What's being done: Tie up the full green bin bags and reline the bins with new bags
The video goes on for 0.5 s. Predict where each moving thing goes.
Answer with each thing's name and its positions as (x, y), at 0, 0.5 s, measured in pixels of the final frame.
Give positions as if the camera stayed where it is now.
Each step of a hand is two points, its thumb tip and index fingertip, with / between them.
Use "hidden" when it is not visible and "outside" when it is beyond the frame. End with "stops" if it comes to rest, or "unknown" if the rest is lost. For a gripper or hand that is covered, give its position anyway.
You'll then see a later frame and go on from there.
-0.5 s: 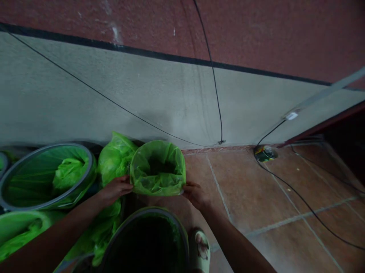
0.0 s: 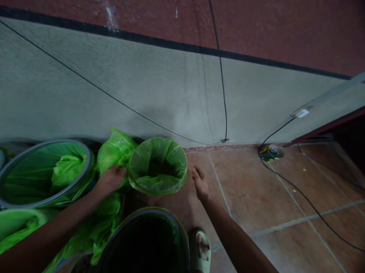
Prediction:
right hand: (191, 172)/(192, 169) (194, 161)/(187, 159)

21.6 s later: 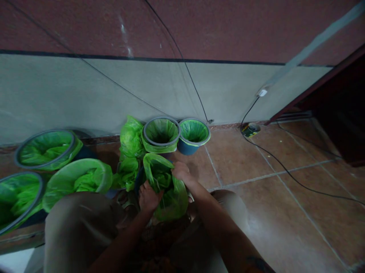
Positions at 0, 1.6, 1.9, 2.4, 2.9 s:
full green drawstring bag: (165, 186) (164, 183) (158, 180) stops
left hand: (160, 190)/(148, 182) (154, 185)/(153, 189) (101, 162)/(100, 162) (130, 155)/(129, 149) (129, 156)/(128, 152)
right hand: (173, 171)/(173, 170) (178, 166)/(175, 167) (183, 157)/(178, 157) (171, 161)/(168, 162) (181, 164)/(181, 158)

